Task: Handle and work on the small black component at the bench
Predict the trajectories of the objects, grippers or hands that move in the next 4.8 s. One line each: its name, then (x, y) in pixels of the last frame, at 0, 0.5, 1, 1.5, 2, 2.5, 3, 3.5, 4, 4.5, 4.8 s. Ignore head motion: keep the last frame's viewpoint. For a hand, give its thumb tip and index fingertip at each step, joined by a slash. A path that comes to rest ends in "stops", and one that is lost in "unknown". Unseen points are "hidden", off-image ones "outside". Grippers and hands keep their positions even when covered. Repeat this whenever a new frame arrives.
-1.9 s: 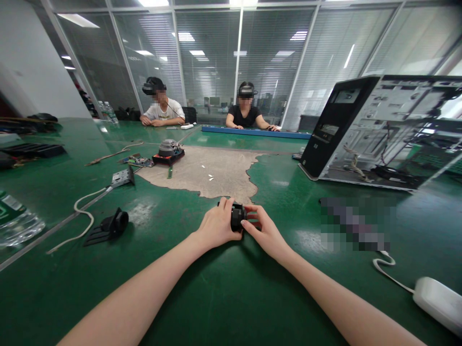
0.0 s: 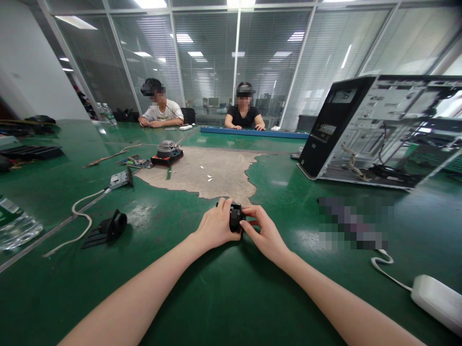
left hand: (238, 232)/(235, 202) (238, 231)/(235, 202) (238, 232)/(234, 202) (238, 230)/(234, 202) (239, 231)/(232, 197) (243, 230)/(229, 194) (239, 230)/(238, 200) (238, 233)/(239, 200) (235, 231)/(236, 199) (235, 230)/(237, 196) (234, 231)/(241, 198)

